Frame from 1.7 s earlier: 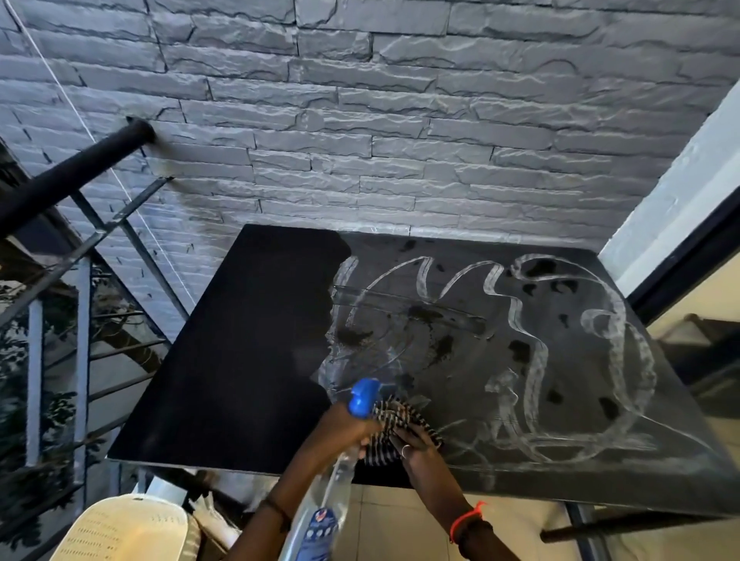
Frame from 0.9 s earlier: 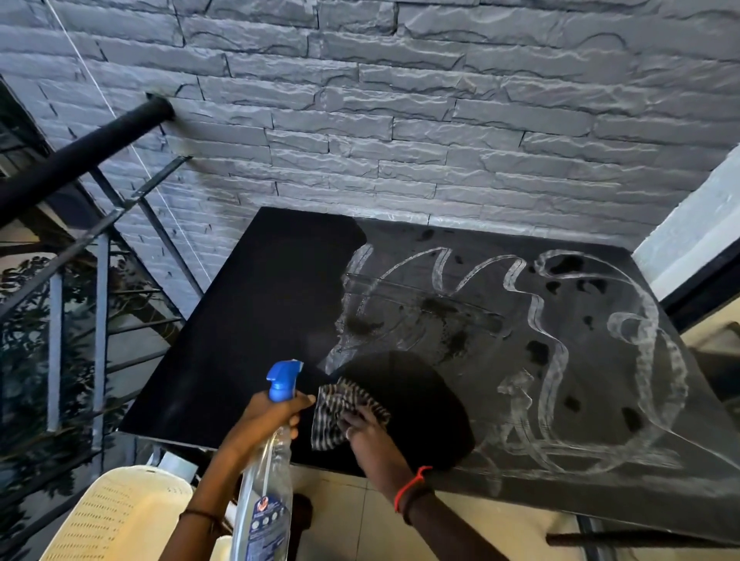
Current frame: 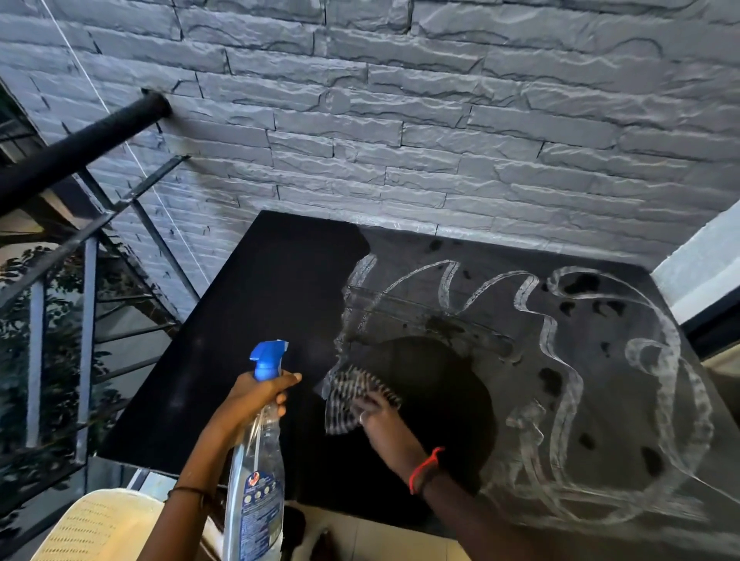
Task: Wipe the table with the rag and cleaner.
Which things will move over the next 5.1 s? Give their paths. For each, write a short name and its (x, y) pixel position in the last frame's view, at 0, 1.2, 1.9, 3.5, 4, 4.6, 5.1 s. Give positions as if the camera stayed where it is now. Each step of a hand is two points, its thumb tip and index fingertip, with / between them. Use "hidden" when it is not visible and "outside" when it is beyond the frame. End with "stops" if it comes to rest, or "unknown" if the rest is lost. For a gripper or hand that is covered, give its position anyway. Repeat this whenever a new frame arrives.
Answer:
clear spray bottle with blue nozzle: (259, 457) (252, 369) (228, 363) (306, 301) (317, 307) (351, 263) (388, 306)
black-and-white checkered rag: (355, 399) (399, 407) (335, 360) (418, 333) (420, 330) (421, 326) (432, 325)
left hand: (302, 376)/(294, 380) (292, 303)/(281, 306) (271, 297)/(261, 299) (342, 250)/(335, 255) (355, 256)/(348, 259) (386, 224)/(377, 225) (437, 267)/(427, 265)
right hand: (372, 437)/(360, 432) (401, 413)/(396, 402) (343, 386)/(331, 387) (424, 354)/(407, 329) unknown

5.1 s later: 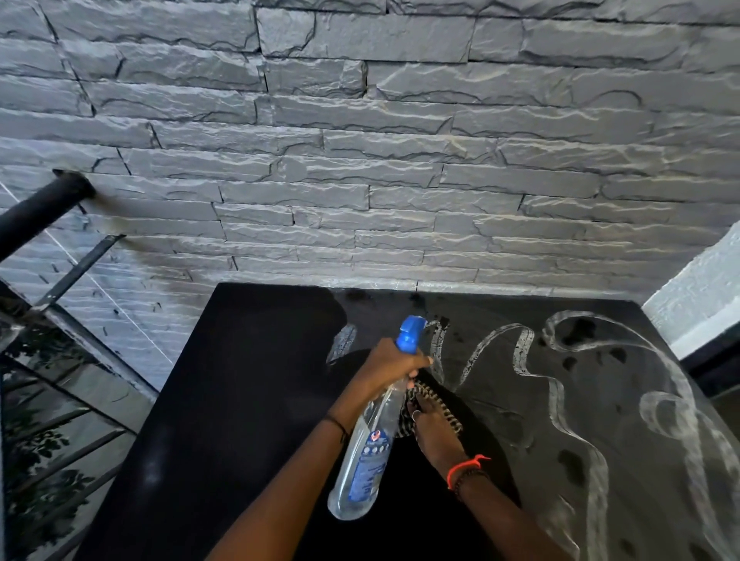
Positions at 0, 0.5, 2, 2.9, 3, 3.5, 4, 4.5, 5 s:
clear spray bottle with blue nozzle: (378, 422) (313, 469) (274, 422) (272, 379) (271, 376) (259, 375) (248, 377) (216, 377) (238, 375)
black-and-white checkered rag: (429, 409) (414, 407) (433, 322) (404, 300) (375, 302) (319, 348) (380, 323) (297, 306) (389, 301)
left hand: (431, 363)/(420, 365) (353, 387)/(346, 390) (300, 347)/(294, 349) (296, 315)/(290, 318) (292, 313)/(287, 316) (278, 311)/(272, 314) (269, 314)/(260, 317) (238, 311)/(229, 315) (261, 312)/(252, 317)
right hand: (419, 422)/(410, 402) (421, 440)/(411, 416) (444, 338)/(434, 325) (409, 313)/(395, 308) (377, 315)/(363, 312) (334, 352)/(310, 342) (392, 344)/(376, 327) (299, 317)/(285, 304) (399, 316)/(390, 305)

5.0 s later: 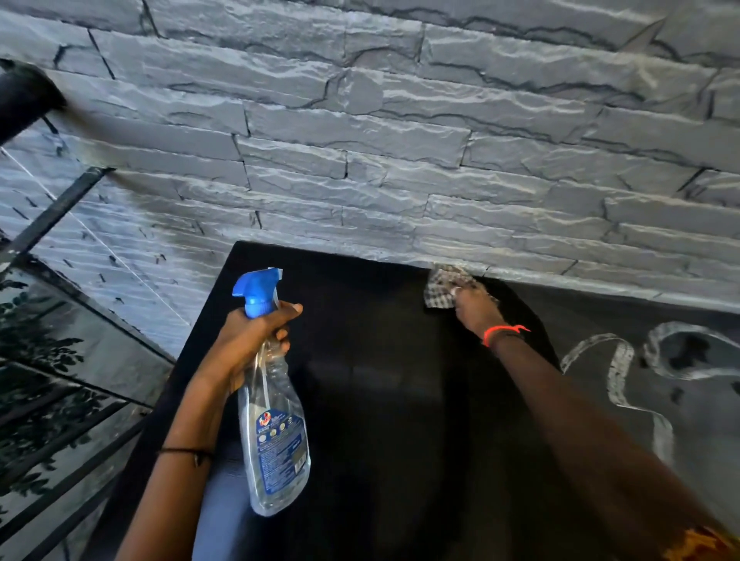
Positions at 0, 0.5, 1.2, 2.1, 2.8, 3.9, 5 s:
clear spray bottle with blue nozzle: (271, 396) (314, 408) (376, 520) outside outside outside outside
black-and-white checkered rag: (452, 287) (470, 339) (519, 445) outside outside hidden outside
left hand: (302, 306)/(290, 312) (353, 317)/(343, 320) (423, 403)/(409, 403) outside outside outside outside
right hand: (464, 308)/(451, 291) (476, 371)/(453, 340) (534, 491)/(497, 452) outside outside unknown

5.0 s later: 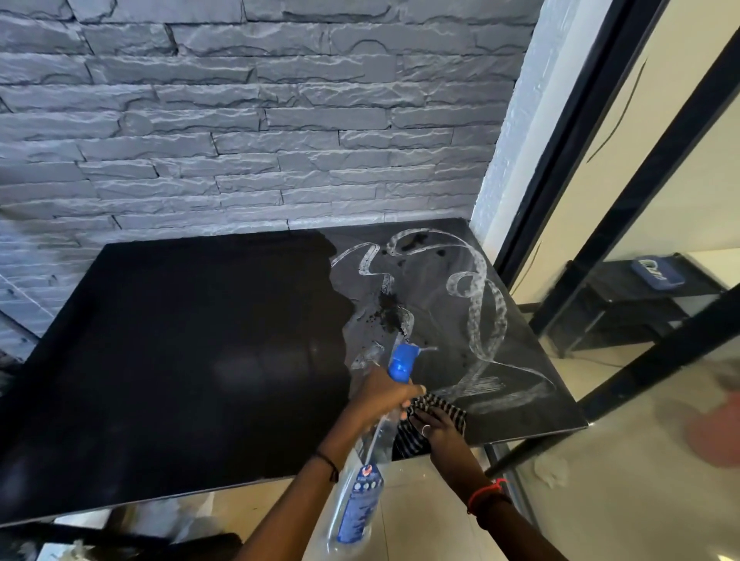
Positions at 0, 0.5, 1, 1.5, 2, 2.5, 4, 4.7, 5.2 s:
clear spray bottle with blue nozzle: (370, 457) (316, 497) (302, 494) (302, 470) (302, 438) (291, 397) (280, 353) (275, 331) (278, 315)
black-and-white checkered rag: (428, 423) (424, 420) (396, 392) (436, 403) (380, 418) (417, 347) (413, 326) (407, 347) (344, 315)
left hand: (422, 390)/(411, 394) (355, 422)/(347, 426) (336, 413)/(331, 417) (334, 389)/(329, 392) (330, 365)/(324, 369) (322, 332)/(317, 335) (311, 293)/(306, 296) (305, 276)/(300, 278) (305, 263)/(301, 265)
right hand: (440, 467)/(414, 447) (443, 441)/(414, 411) (405, 406)/(381, 382) (464, 450)/(429, 416) (391, 463)/(365, 449) (433, 373)/(413, 362) (429, 345)/(409, 335) (420, 370)/(392, 343) (347, 325)/(334, 335)

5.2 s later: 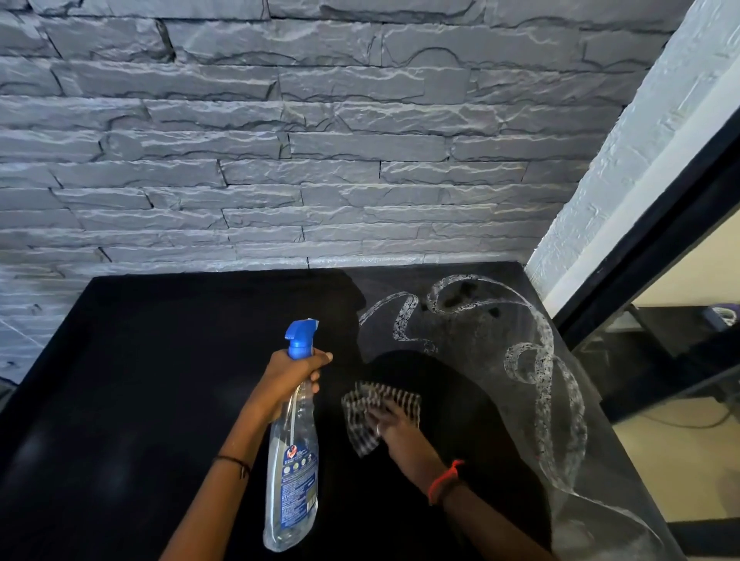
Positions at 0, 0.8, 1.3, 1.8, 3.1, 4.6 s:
clear spray bottle with blue nozzle: (294, 440) (305, 405) (331, 393) (352, 365) (323, 400) (300, 354)
black-and-white checkered rag: (378, 415) (381, 370) (432, 383) (432, 385) (419, 318) (422, 302)
left hand: (332, 358)/(327, 359) (336, 331)/(329, 333) (367, 328)/(359, 330) (387, 306)/(377, 309) (358, 329)/(350, 331) (325, 291)/(318, 294)
right hand: (383, 436)/(363, 441) (394, 392)/(371, 380) (454, 426)/(423, 402) (450, 403)/(421, 379) (420, 325)/(410, 319) (439, 321)/(419, 309)

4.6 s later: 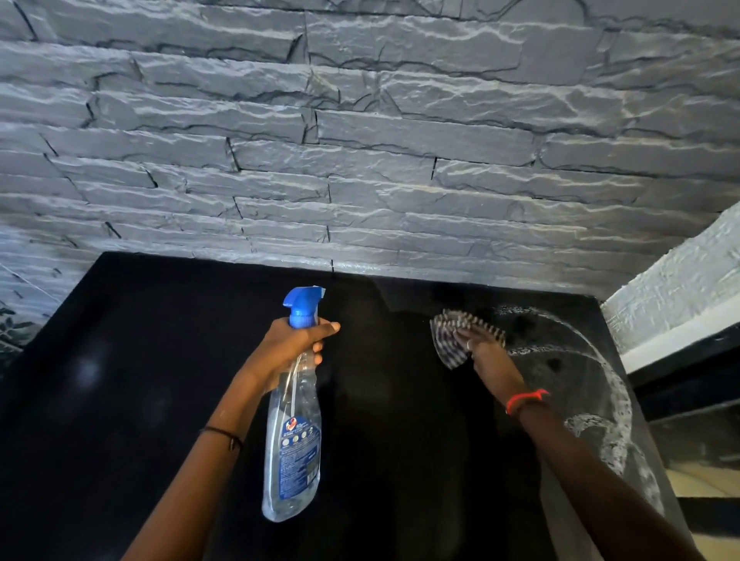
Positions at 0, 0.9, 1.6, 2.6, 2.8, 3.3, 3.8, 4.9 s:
clear spray bottle with blue nozzle: (296, 407) (271, 393) (272, 394) (308, 402) (316, 408) (319, 454) outside outside
black-and-white checkered rag: (462, 337) (433, 299) (422, 294) (476, 350) (431, 357) (495, 461) outside outside
left hand: (339, 327)/(330, 328) (312, 314)/(308, 317) (313, 317)/(308, 320) (356, 329)/(352, 332) (366, 335)/(360, 336) (372, 367)/(367, 365) (400, 480)/(389, 473) outside
right hand: (481, 367)/(457, 344) (441, 320)/(425, 306) (439, 310)/(425, 300) (496, 385)/(471, 351) (443, 384)/(422, 357) (518, 496)/(488, 457) outside outside

